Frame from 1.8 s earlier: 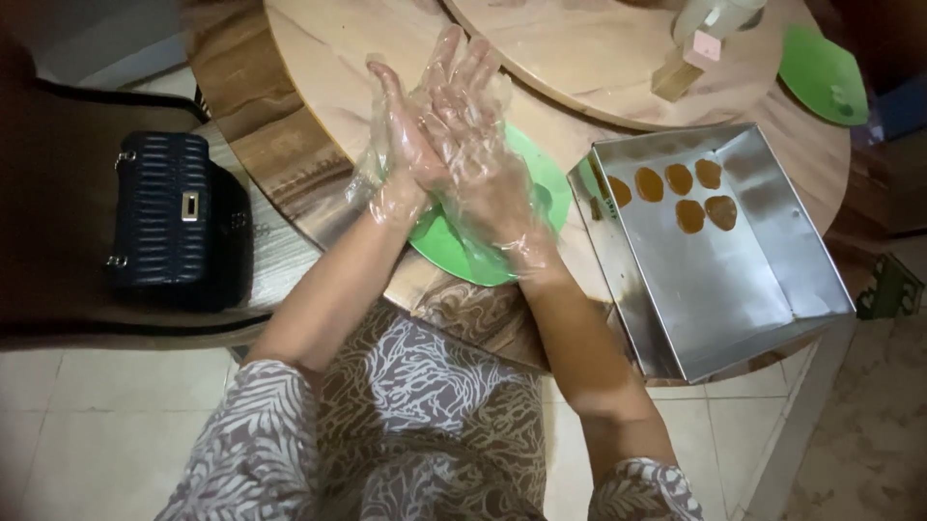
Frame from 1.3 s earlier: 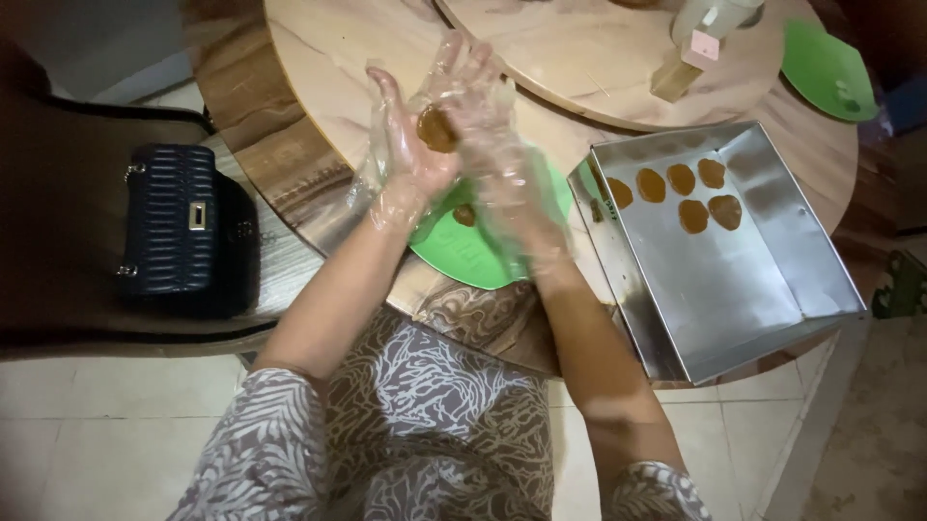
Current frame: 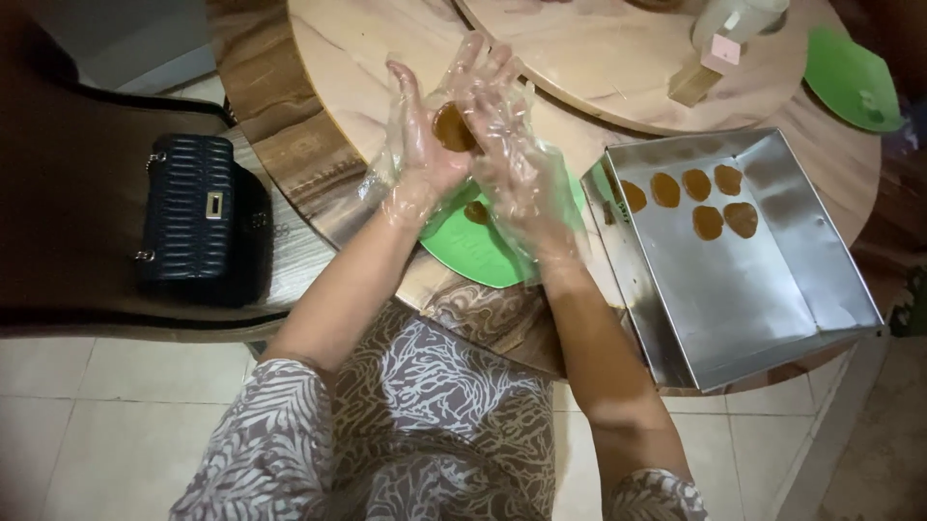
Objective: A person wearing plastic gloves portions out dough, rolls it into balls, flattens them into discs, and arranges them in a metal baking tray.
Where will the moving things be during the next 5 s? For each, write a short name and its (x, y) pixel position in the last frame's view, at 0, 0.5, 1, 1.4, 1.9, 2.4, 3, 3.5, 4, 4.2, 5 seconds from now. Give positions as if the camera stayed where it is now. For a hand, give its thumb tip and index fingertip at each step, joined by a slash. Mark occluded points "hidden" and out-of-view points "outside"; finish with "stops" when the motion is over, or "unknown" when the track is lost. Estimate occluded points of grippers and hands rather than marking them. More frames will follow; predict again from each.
brown dough disc: (453, 127) hidden hidden hidden (463, 129) (477, 146) (502, 133) (431, 142) (434, 142) stops
left hand: (384, 63)/(480, 35) (381, 68)/(474, 36) (395, 62)/(485, 36) (404, 63)/(489, 37) (401, 58)/(490, 35) (441, 70)/(504, 51) (417, 72)/(492, 63) (382, 79)/(467, 41) (389, 68)/(467, 43) (386, 68)/(467, 41) (382, 69)/(471, 41)
right hand: (465, 156)/(458, 134) (453, 160)/(440, 133) (443, 178)/(443, 116) (452, 152)/(434, 120) (510, 130)/(524, 100) (473, 142)/(486, 133) (507, 134)/(491, 106) (433, 171)/(435, 120) (413, 200)/(429, 120) (424, 204)/(431, 123) (432, 178)/(445, 102)

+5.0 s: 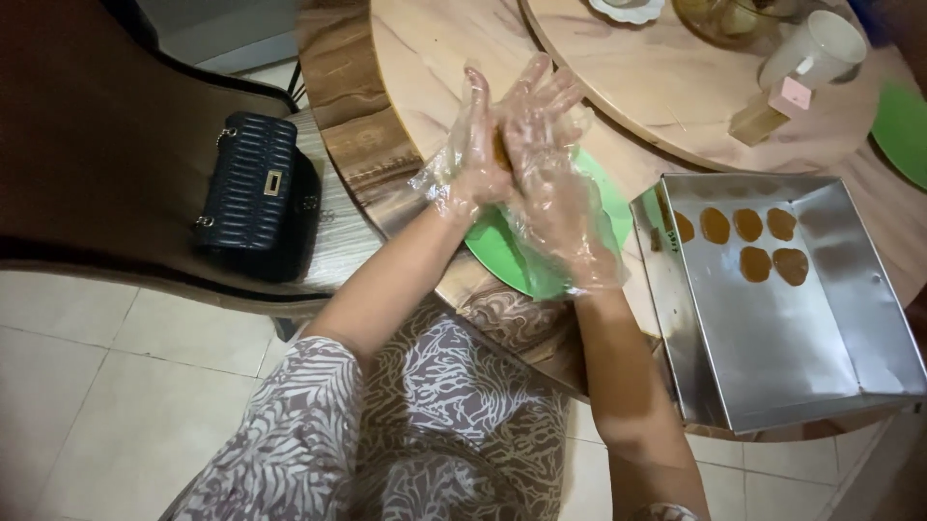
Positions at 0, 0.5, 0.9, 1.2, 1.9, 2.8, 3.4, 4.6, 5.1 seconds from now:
brown dough disc: (501, 148) (512, 153) (530, 164) (529, 176) (519, 133) (524, 140) (519, 146) (523, 135) (527, 137)
left hand: (455, 72)/(544, 54) (490, 76)/(560, 75) (520, 78)/(588, 108) (530, 87)/(587, 127) (483, 69)/(546, 77) (474, 72)/(555, 59) (478, 82)/(569, 66) (467, 75)/(554, 58) (473, 76)/(562, 58)
right hand: (491, 181)/(514, 109) (522, 163)/(522, 129) (522, 155)/(527, 129) (525, 160)/(526, 156) (522, 152)/(524, 118) (593, 144)/(590, 133) (515, 162)/(526, 123) (556, 148)/(559, 122) (542, 157)/(550, 125)

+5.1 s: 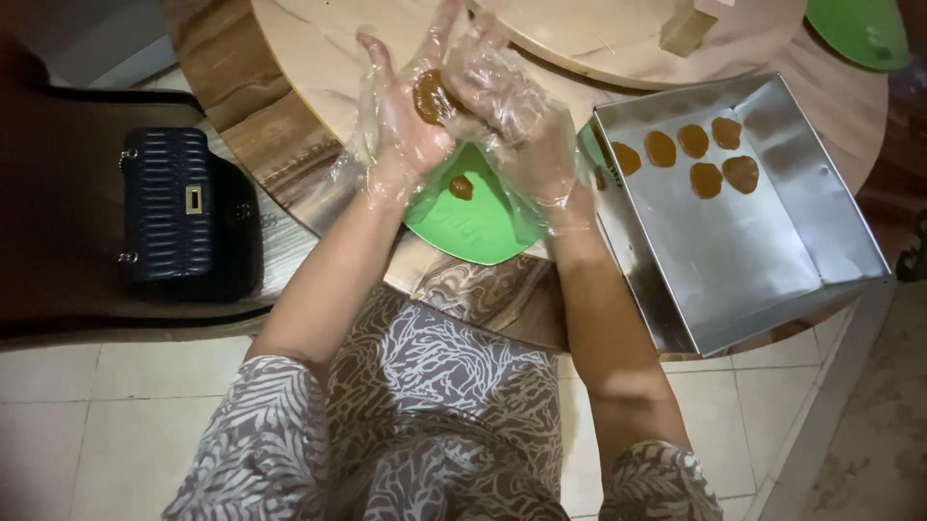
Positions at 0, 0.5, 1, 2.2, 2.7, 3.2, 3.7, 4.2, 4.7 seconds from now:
brown dough disc: (435, 97) (442, 110) (452, 107) (429, 105) (436, 108) (432, 109) (430, 109) stops
left hand: (360, 39)/outside (375, 35)/(480, 11) (390, 36)/(482, 25) (358, 44)/(433, 36) (361, 37)/(446, 2) (349, 33)/outside (356, 40)/(449, 7) (350, 50)/(426, 12) (347, 42)/outside
right hand: (454, 117)/(452, 79) (446, 124)/(450, 85) (446, 105)/(453, 70) (441, 123)/(424, 77) (500, 92)/(482, 93) (442, 120)/(434, 123) (440, 120)/(432, 77) (440, 129)/(429, 72) (422, 131)/(415, 77)

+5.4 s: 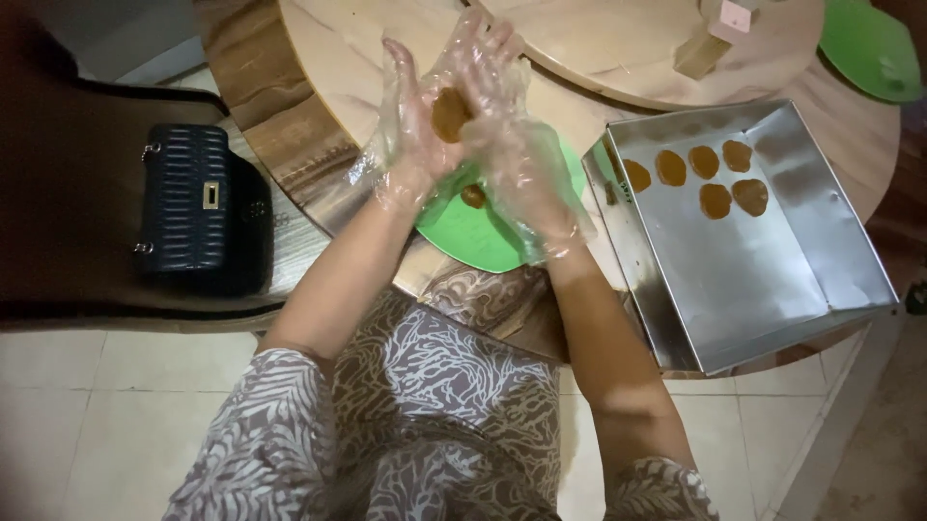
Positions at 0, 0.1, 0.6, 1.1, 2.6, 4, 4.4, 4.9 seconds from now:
brown dough disc: (450, 113) (453, 110) (451, 119) (481, 130) (455, 131) hidden hidden (453, 121)
left hand: (377, 36)/(475, 7) (375, 33)/(470, 6) (386, 38)/(484, 13) (444, 41)/(508, 26) (401, 45)/(487, 38) (400, 44)/(487, 6) (399, 43)/(488, 12) (413, 39)/(499, 12)
right hand: (484, 128)/(477, 137) (492, 135)/(496, 133) (459, 139)/(465, 78) (476, 116)/(484, 102) (450, 128)/(446, 116) (469, 117)/(451, 94) (482, 115)/(453, 88) (450, 111)/(465, 59)

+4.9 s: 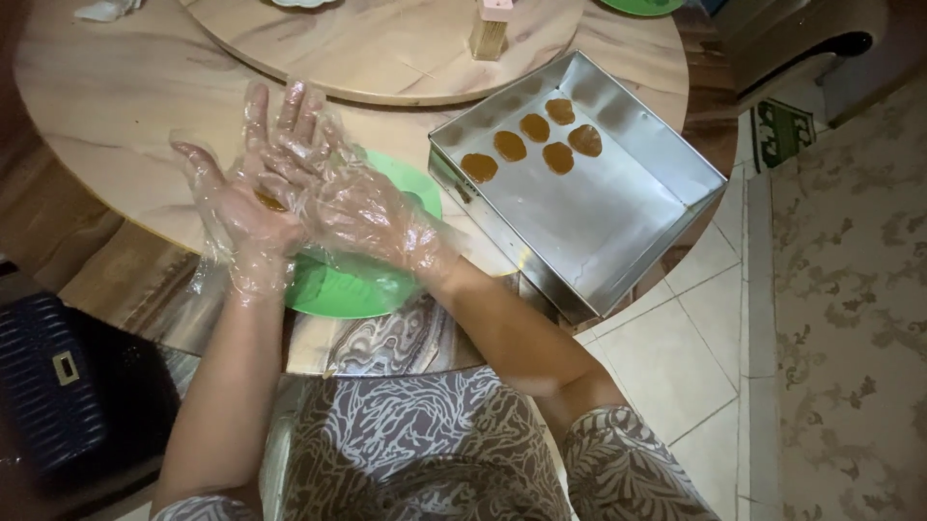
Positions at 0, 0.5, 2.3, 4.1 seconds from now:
brown dough disc: (271, 197) (257, 184) (263, 190) (259, 182)
right hand: (269, 186)/(255, 134) (278, 212)/(245, 164) (319, 146)/(274, 123) (268, 245)/(247, 179)

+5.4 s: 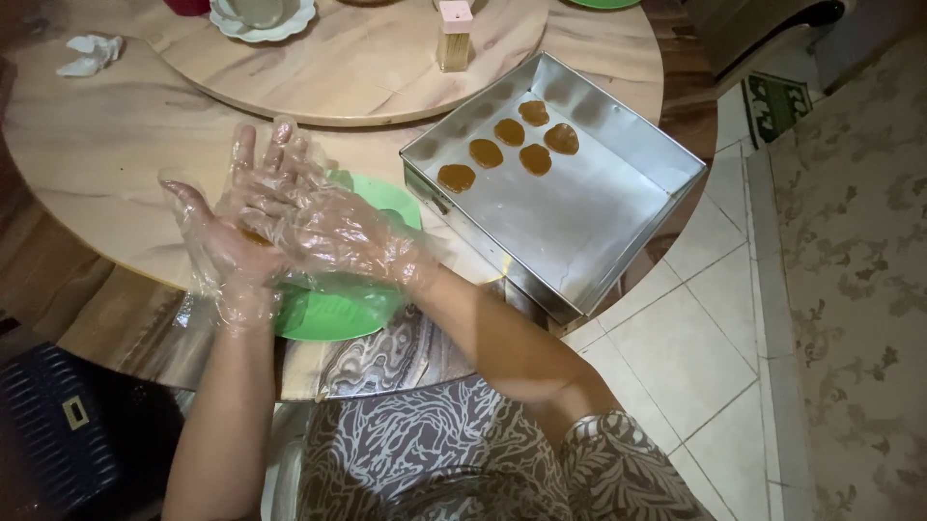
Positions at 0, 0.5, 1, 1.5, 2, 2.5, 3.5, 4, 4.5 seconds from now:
brown dough disc: (255, 230) (243, 224) (233, 219) (237, 222) (258, 223) (272, 233) (288, 237) (284, 198) hidden
left hand: (167, 187)/(249, 125) (152, 196)/(226, 127) (137, 200)/(211, 127) (140, 200)/(210, 127) (136, 192)/(225, 118) (163, 184)/(248, 120) (168, 184)/(252, 135) (198, 167)/(281, 141) (138, 186)/(234, 137)
right hand: (262, 238)/(237, 199) (261, 215)/(222, 205) (303, 232)/(289, 201) (253, 239)/(246, 199) (266, 206)/(257, 199) (248, 222)/(261, 208) (245, 266)/(246, 236) (271, 186)/(275, 169) (249, 235)/(249, 228)

